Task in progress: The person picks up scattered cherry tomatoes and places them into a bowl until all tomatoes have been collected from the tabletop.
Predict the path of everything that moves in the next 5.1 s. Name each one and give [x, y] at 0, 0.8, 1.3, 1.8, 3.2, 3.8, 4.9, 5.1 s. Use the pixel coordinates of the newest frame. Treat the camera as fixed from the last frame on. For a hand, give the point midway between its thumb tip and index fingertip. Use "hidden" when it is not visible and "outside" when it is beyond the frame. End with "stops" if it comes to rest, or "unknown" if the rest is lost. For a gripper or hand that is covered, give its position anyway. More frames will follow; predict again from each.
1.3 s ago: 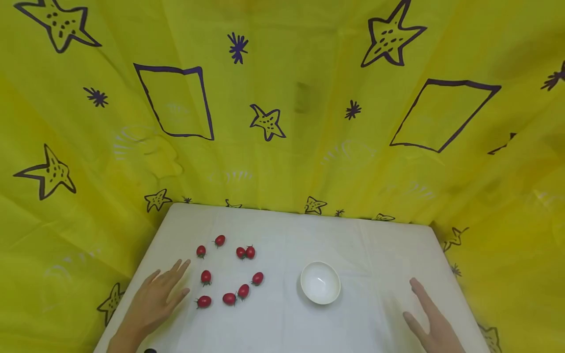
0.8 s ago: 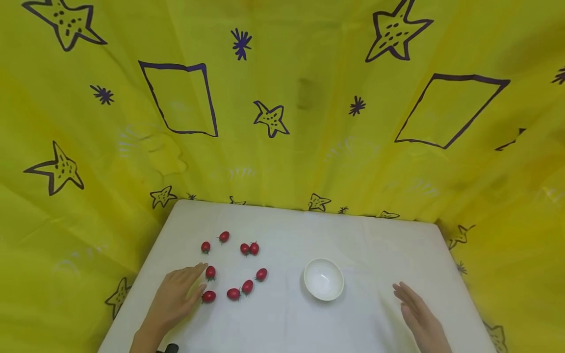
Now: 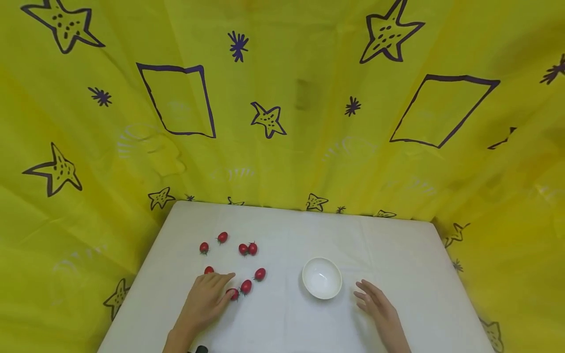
red cherry tomato: [246, 286] [246, 286] [256, 291] [256, 290] [267, 286] [286, 280] [318, 276] [321, 277]
left hand: [237, 285] [252, 290] [254, 292] [257, 292] [275, 288] [293, 282] [324, 277] [325, 278]
right hand: [370, 289] [354, 285] [347, 282] [344, 279] stops

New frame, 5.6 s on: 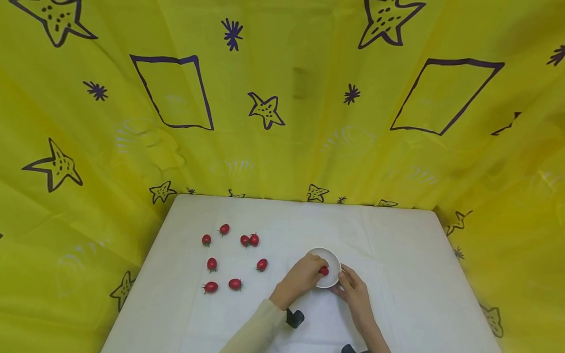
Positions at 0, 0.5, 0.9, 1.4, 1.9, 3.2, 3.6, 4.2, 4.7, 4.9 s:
red cherry tomato: [262, 265] [262, 265] [262, 265] [262, 265] [262, 265] [261, 265] [261, 264] [260, 265] [269, 262] [274, 262]
left hand: [329, 272] [329, 273] [329, 272] [327, 268] [321, 265] [272, 264] [269, 264] [268, 266] [276, 264] [282, 265]

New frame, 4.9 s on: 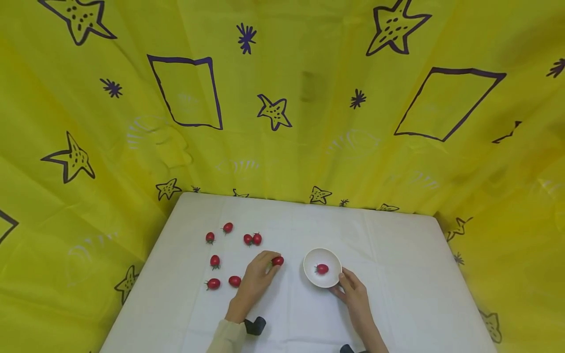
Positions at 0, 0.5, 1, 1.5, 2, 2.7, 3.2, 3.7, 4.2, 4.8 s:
red cherry tomato: [277, 261] [296, 266] [310, 269] [323, 271] [325, 275] [324, 278] [322, 278] stops
left hand: [285, 264] [303, 268] [318, 272] [329, 274] [331, 278] [331, 280] [329, 279] [325, 270] [310, 267] [288, 266]

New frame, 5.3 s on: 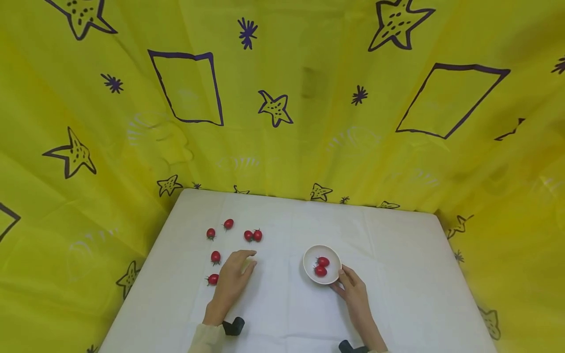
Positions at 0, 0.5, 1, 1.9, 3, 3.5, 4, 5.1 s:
red cherry tomato: [215, 257] [213, 257] [211, 257] [211, 256] [240, 255] [254, 256] [269, 257] [288, 258]
left hand: [258, 259] [229, 256] [214, 258] [214, 258] [245, 256] [260, 259] [275, 259] [293, 260]

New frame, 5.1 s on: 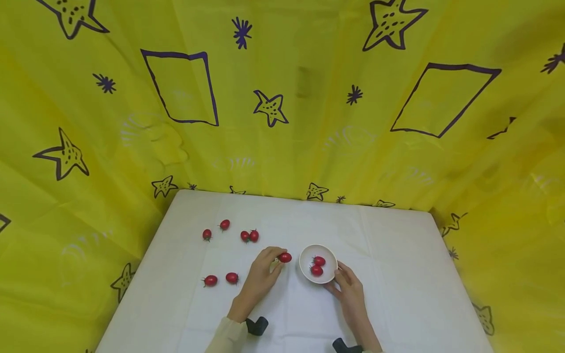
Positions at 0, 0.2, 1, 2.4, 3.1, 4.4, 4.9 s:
red cherry tomato: [284, 258] [286, 257] [303, 260] [319, 264] stops
left hand: [290, 260] [291, 259] [307, 261] [323, 264] [323, 265] [321, 265] [318, 266]

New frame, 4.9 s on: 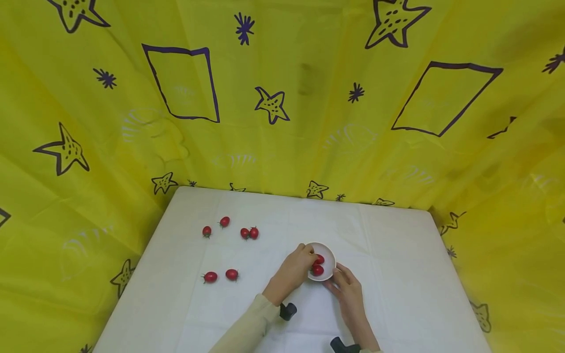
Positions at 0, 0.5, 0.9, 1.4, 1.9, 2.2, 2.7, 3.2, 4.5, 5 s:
red cherry tomato: [210, 277] [210, 277] [210, 277] [210, 277] [210, 277] [210, 277] [210, 277] [212, 276] [217, 267] [243, 258]
left hand: [317, 264] [318, 262] [314, 264] [301, 262] [277, 265] [262, 268] [241, 269] [221, 274] [224, 269] [249, 260]

